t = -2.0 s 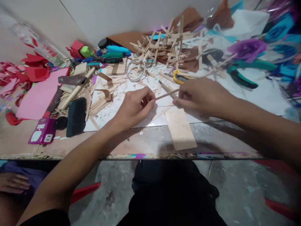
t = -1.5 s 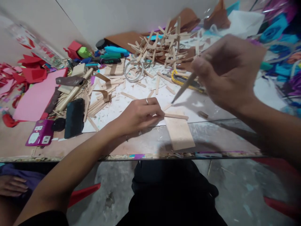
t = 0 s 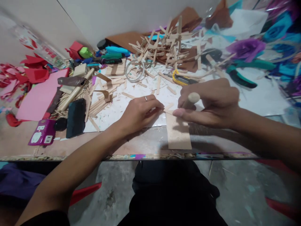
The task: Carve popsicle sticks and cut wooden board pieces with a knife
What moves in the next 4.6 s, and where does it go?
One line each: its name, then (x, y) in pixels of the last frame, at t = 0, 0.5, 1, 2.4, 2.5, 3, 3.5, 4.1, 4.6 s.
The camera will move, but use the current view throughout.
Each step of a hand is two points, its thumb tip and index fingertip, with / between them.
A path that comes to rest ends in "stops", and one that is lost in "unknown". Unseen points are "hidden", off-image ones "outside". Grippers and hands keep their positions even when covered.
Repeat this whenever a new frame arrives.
wooden popsicle stick: (169, 112) (170, 111) (172, 107) stops
carving knife with round wooden handle: (191, 102) (190, 105) (186, 111) (185, 115) (185, 116) (183, 121) (179, 125) (178, 127) (174, 129)
left hand: (161, 110)/(163, 111) (163, 113)/(164, 112) (164, 118)/(167, 114) (165, 122)/(174, 116) (164, 121)/(174, 116) (164, 122)/(173, 118) (164, 124)/(170, 121) (164, 122)/(170, 122) (167, 126)/(173, 122)
right hand: (172, 117)/(185, 114) (173, 115)/(186, 117) (174, 118)/(184, 118) (173, 121)/(184, 120) (173, 121)/(183, 120) (172, 124)/(179, 122) (171, 125)/(178, 123) (172, 127)/(177, 122) (172, 128)/(178, 125)

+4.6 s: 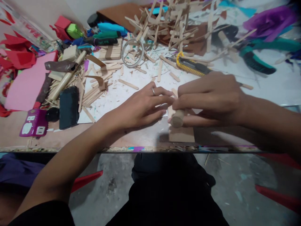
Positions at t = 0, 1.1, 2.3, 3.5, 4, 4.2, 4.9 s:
carving knife with round wooden handle: (177, 119) (181, 116) (182, 81) (183, 84) (184, 86) (188, 83) (177, 91)
right hand: (175, 118)/(181, 115) (175, 117)/(182, 113) (172, 100)/(189, 103) (177, 99)/(198, 101) (177, 106)/(194, 105) (178, 102)/(190, 103) (173, 108)/(189, 108)

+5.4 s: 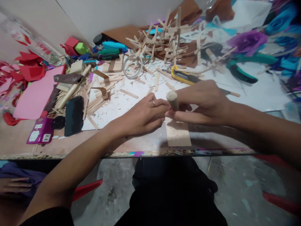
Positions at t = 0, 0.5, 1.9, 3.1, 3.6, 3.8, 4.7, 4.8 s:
carving knife with round wooden handle: (173, 101) (176, 103) (172, 106) (179, 91) (175, 94) (173, 95) (174, 98) (178, 97)
left hand: (165, 120)/(167, 121) (165, 119)/(173, 118) (164, 122)/(172, 119) (163, 121)/(169, 115) (164, 121)/(169, 117) (164, 121)/(169, 119) (164, 121)/(171, 117) (164, 121)/(172, 117)
right hand: (170, 113)/(183, 115) (169, 116)/(177, 118) (167, 120)/(173, 119) (167, 113)/(178, 113) (168, 114)/(174, 114) stops

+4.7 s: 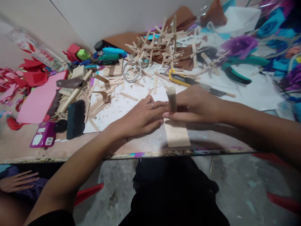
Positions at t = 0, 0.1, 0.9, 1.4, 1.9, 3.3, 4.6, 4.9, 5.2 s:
carving knife with round wooden handle: (172, 100) (175, 99) (177, 101) (177, 103) (172, 111) (169, 116) (167, 120) stops
right hand: (166, 117)/(171, 117) (165, 116)/(171, 116) (167, 118)/(171, 117) (167, 118)/(169, 117) (167, 122)/(167, 119) (167, 123)/(167, 122) (168, 122)/(157, 118) (167, 123)/(164, 121) (167, 123)/(165, 121)

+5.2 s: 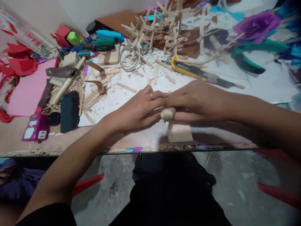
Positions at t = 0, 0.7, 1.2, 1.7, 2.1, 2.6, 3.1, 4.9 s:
wooden popsicle stick: hidden hidden hidden hidden hidden (174, 107) (173, 109) (179, 97)
carving knife with round wooden handle: (167, 114) (170, 105) (169, 106) (173, 100) (177, 94) (208, 58) (223, 48) hidden
left hand: (163, 117)/(168, 114) (166, 116)/(172, 111) (165, 116)/(170, 111) (167, 116)/(172, 112) (165, 116)/(172, 110) (163, 115)/(174, 106) (161, 115)/(172, 105) (162, 127)/(171, 109)
right hand: (168, 116)/(166, 115) (169, 115)/(171, 116) (169, 115)/(170, 116) (170, 114)/(173, 115) (170, 115)/(176, 116) (173, 100)/(174, 103) (193, 59)/(183, 93) unknown

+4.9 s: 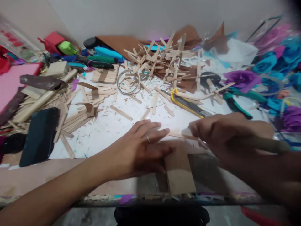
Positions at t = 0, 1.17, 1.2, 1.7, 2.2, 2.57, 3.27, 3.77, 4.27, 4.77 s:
black smartphone: (40, 136) (39, 139) (39, 138) (37, 137) (32, 142) (28, 144) (136, 119) (175, 115) stops
left hand: (161, 169)/(172, 148) (50, 120)/(24, 106) (49, 120)/(22, 106) (51, 120)/(25, 103) (48, 133)/(23, 114) (49, 136)/(13, 112) (144, 120)/(111, 77) (168, 96)/(144, 83) (157, 103)/(144, 93) (156, 107)/(144, 96)

